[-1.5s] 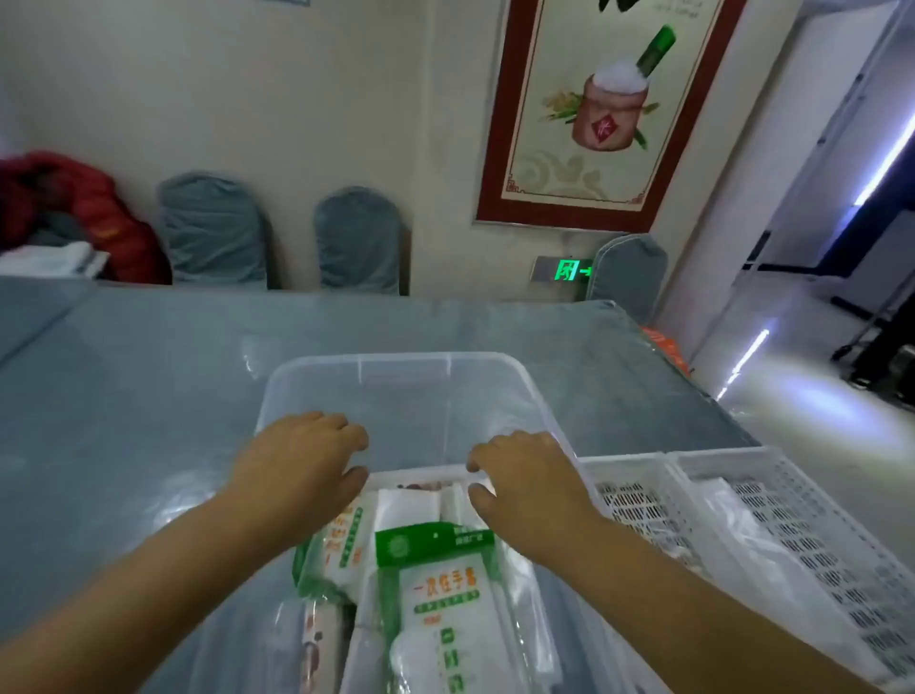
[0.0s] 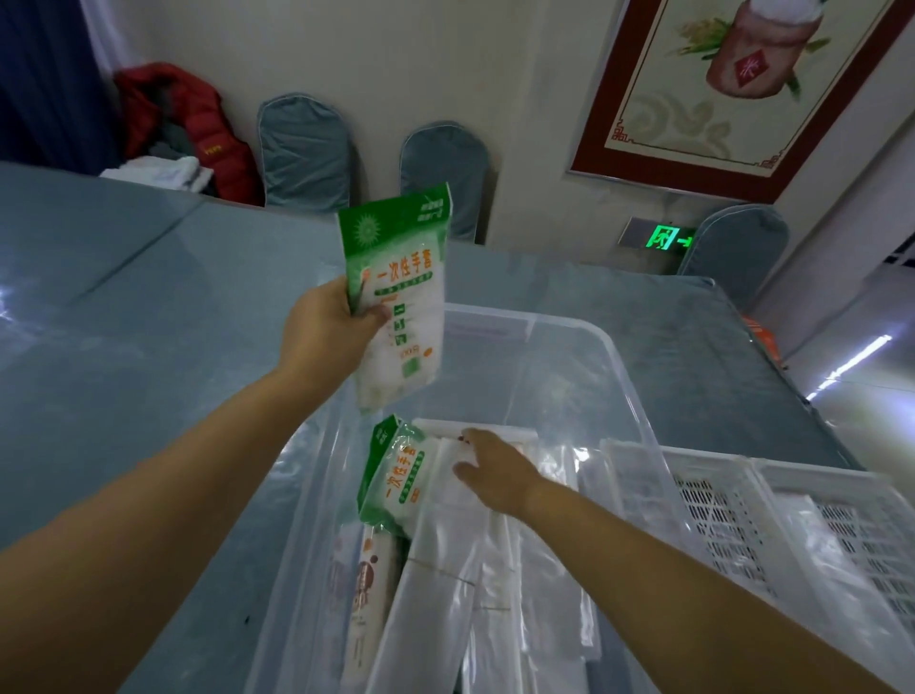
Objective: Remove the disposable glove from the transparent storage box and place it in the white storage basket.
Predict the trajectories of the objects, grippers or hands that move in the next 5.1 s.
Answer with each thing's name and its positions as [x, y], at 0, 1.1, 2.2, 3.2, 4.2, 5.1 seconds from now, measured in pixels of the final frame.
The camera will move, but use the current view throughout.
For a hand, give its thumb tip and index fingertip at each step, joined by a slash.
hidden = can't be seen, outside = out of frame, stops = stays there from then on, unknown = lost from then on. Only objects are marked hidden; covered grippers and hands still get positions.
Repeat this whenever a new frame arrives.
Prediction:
green and white disposable glove packet: [397, 298] [404, 304] [880, 298] [737, 449] [692, 496] [706, 503]
green and white disposable glove packet: [400, 479] [489, 363] [878, 307] [741, 442] [693, 487] [777, 491]
left hand: [389, 305]/[386, 296] [405, 303]/[404, 292] [867, 348]/[844, 277] [693, 460]/[631, 431] [692, 525]/[688, 459] [727, 411]/[715, 394]
right hand: [455, 463]/[460, 437] [525, 363]/[527, 356] [913, 256]/[865, 265] [756, 454]/[767, 438] [706, 492]/[698, 463] [736, 398]/[732, 398]

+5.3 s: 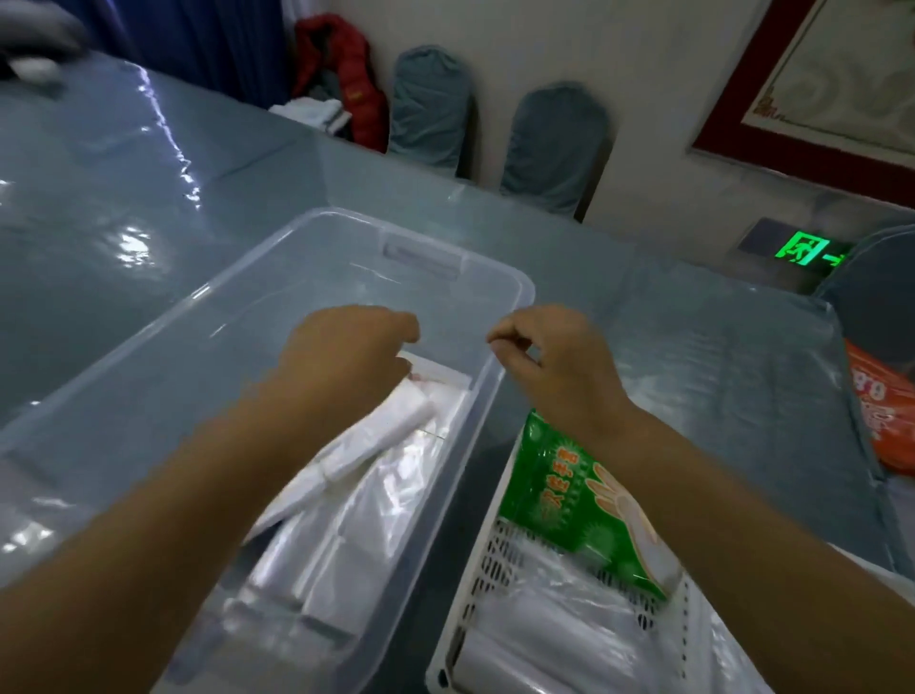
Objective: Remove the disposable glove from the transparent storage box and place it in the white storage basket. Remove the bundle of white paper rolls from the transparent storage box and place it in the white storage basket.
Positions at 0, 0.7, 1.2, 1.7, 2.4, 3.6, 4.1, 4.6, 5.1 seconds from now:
long white banded bundle of bags: [340, 458] [302, 456] [453, 307] [467, 322] [473, 320] [813, 541] outside outside outside
long white banded bundle of bags: [393, 494] [393, 494] [393, 494] [393, 494] [415, 466] [772, 528] outside outside outside
left hand: [407, 349]/[418, 327] [219, 356]/[250, 349] [298, 439]/[302, 436] [392, 454]/[377, 447] [382, 452]/[400, 454] [794, 502]/[819, 470] outside outside outside
right hand: [497, 342]/[494, 344] [305, 464]/[306, 445] [449, 301]/[449, 297] [466, 312]/[469, 308] [462, 311]/[471, 299] [884, 529]/[838, 547] outside outside outside

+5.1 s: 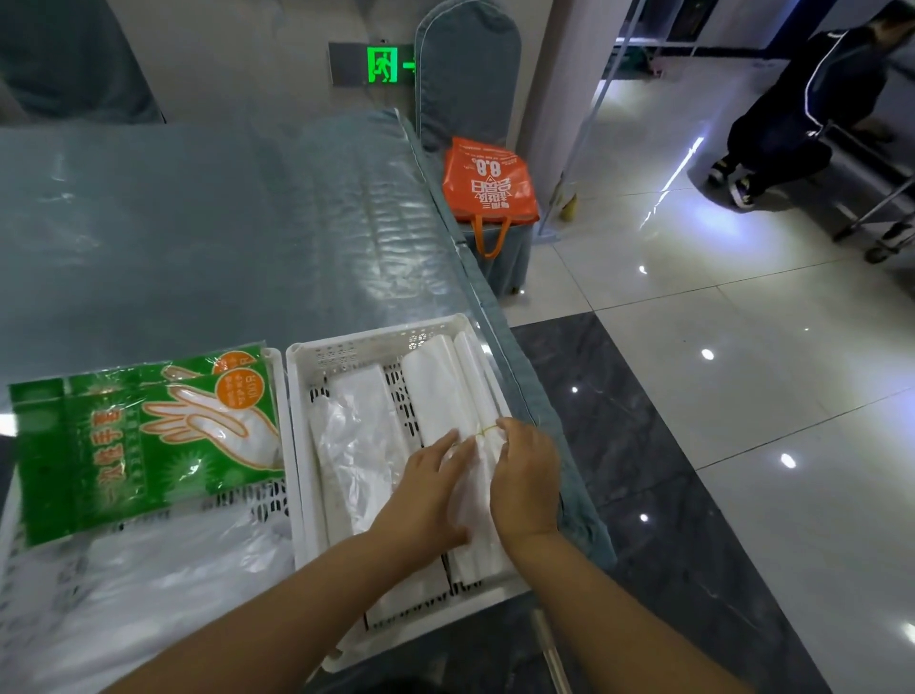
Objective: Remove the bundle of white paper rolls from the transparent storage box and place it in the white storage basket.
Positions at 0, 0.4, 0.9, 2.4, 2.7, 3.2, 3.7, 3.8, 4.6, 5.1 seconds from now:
long white banded bundle of bags: [475, 446] [473, 446] [462, 419] stops
long white banded bundle of bags: [455, 451] [452, 452] [442, 432] stops
left hand: [473, 531]/[471, 431] [463, 535]/[474, 450] [223, 460]/[238, 427] outside outside outside outside outside outside outside
right hand: [500, 450]/[499, 422] [490, 460]/[482, 438] [320, 407]/[297, 410] outside outside outside outside outside outside outside

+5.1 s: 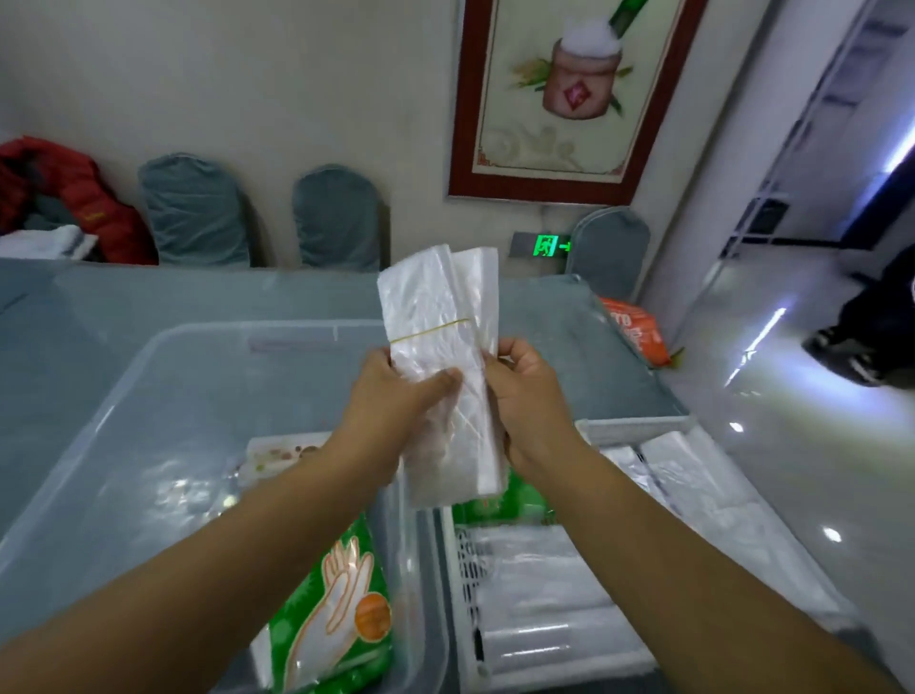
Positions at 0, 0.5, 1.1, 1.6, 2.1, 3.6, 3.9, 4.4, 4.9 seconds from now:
folded white banded bundle of bags: [469, 372] [750, 403] [767, 495] [753, 491] [759, 501] [679, 535] [674, 526] [718, 519] [714, 524]
short white banded bundle of bags: [436, 376] [732, 399] [759, 496] [742, 493] [749, 503] [672, 543] [667, 537] [701, 541] [705, 534]
shiny translucent bundle of bags: [636, 475] [636, 475] [675, 528] [668, 521] [672, 519] [657, 529] [654, 527] [669, 531] [670, 545]
left hand: [455, 370]/[429, 358] [733, 393]/[714, 385] [661, 545]/[677, 545] [652, 524]/[655, 527] [647, 522]/[660, 533] [655, 514]/[674, 521] [650, 510]/[675, 518] [678, 509]/[690, 519] [646, 517]/[683, 478]
right hand: [466, 355]/[470, 357] [744, 403]/[743, 388] [774, 500]/[781, 484] [756, 496]/[765, 484] [759, 506]/[770, 493] [673, 532]/[687, 523] [674, 532]/[684, 535] [717, 526]/[722, 517] [727, 521]/[722, 506]

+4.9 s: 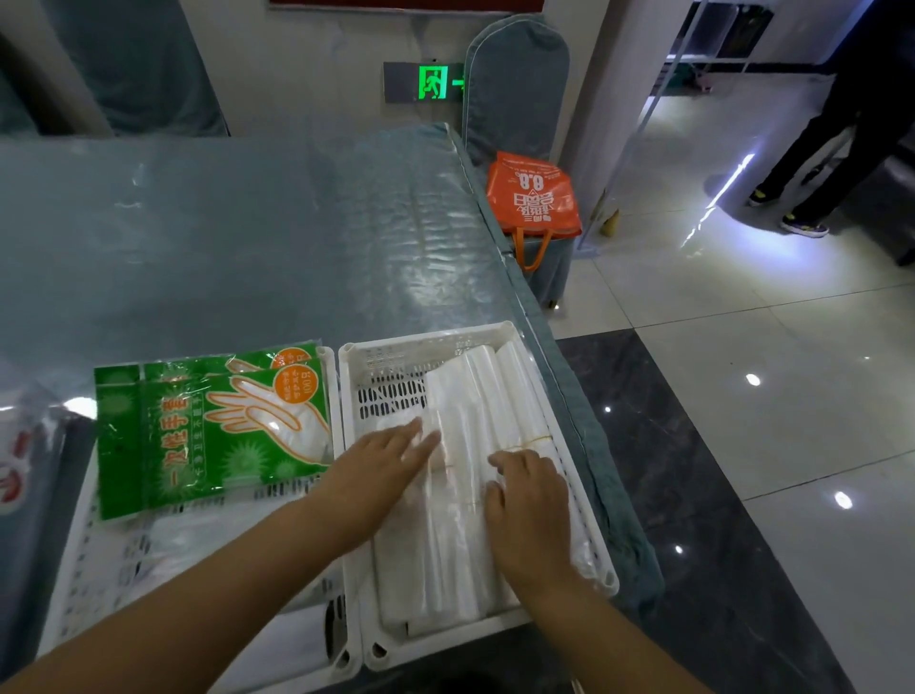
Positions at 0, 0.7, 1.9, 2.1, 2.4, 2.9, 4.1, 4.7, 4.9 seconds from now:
short white banded bundle of bags: [449, 501] [449, 503] [452, 479] stops
shiny translucent bundle of bags: [407, 515] [408, 520] [410, 484] [408, 482] [404, 479] [407, 479] [409, 490] stops
left hand: [388, 479]/[441, 424] [414, 495]/[433, 403] [458, 558]/[440, 451] [481, 564]/[466, 450] [485, 560]/[472, 453] [484, 586]/[486, 469] [490, 472]/[522, 436] [462, 370]/[457, 343] [471, 374]/[461, 342]
right hand: [485, 479]/[486, 458] [465, 478]/[473, 483] [491, 445]/[493, 436] [481, 446]/[499, 458] [482, 439]/[486, 451] [504, 437]/[523, 448] [508, 390]/[520, 374] [513, 378]/[518, 380] [520, 382]/[514, 375]

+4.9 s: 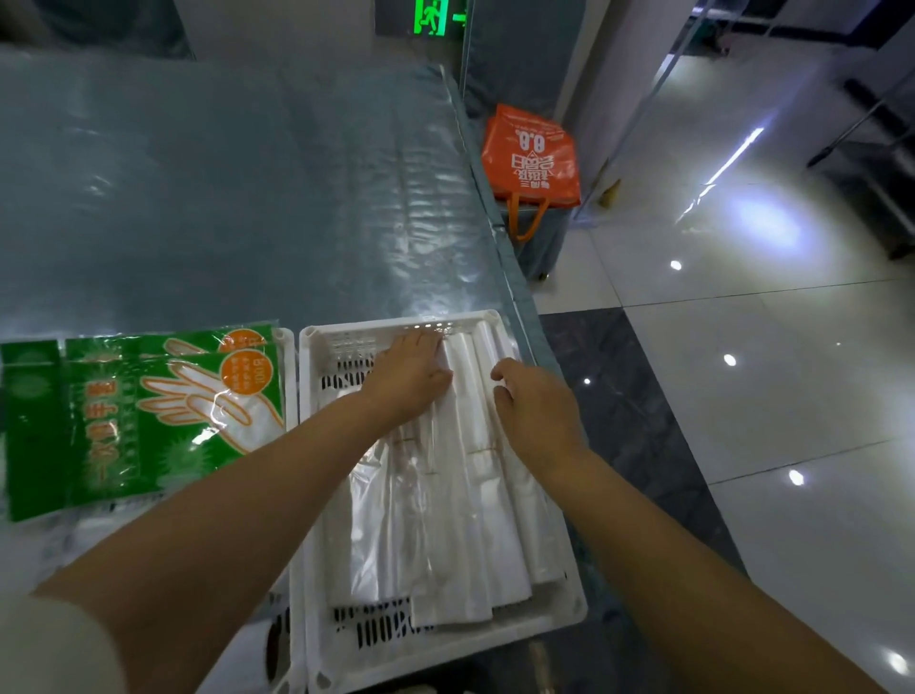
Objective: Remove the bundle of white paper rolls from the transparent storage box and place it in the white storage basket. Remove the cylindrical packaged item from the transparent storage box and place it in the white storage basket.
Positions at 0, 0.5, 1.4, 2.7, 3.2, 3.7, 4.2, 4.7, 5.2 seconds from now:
left hand: [448, 370]/[439, 332] [450, 621]/[486, 509] [82, 580]/[88, 492] outside outside outside outside outside outside
right hand: [501, 386]/[495, 376] [481, 440]/[475, 431] [216, 420]/[198, 421] outside outside outside outside outside outside

